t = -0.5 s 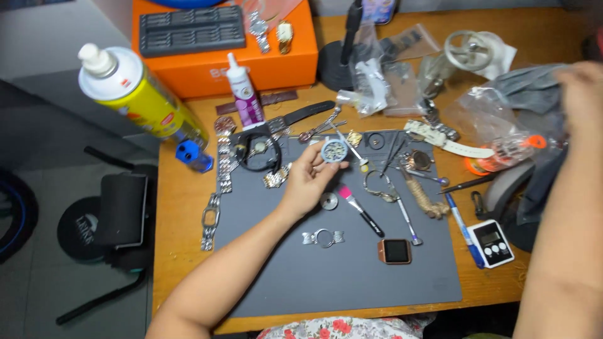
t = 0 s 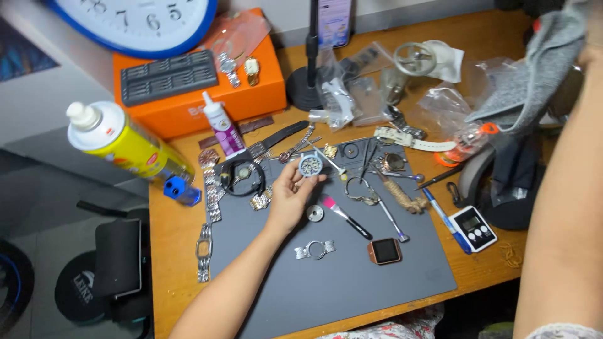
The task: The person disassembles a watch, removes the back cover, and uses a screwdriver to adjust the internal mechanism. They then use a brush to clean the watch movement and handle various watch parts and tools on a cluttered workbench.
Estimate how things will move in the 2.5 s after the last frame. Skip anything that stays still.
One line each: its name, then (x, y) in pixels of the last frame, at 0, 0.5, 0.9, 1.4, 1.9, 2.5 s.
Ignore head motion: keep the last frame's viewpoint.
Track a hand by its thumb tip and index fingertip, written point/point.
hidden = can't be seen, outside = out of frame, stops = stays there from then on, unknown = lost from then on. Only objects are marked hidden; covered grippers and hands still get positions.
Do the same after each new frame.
gray cloth: (535, 73) (487, 92) (474, 90) (476, 94) (477, 96) (542, 93)
left hand: (315, 178)/(309, 155) (320, 178)/(319, 157) stops
right hand: (549, 22)/(552, 13) (474, 50)/(463, 49) (457, 53)/(455, 57) (459, 59)/(458, 65) (464, 59)/(456, 60) (543, 24)/(538, 12)

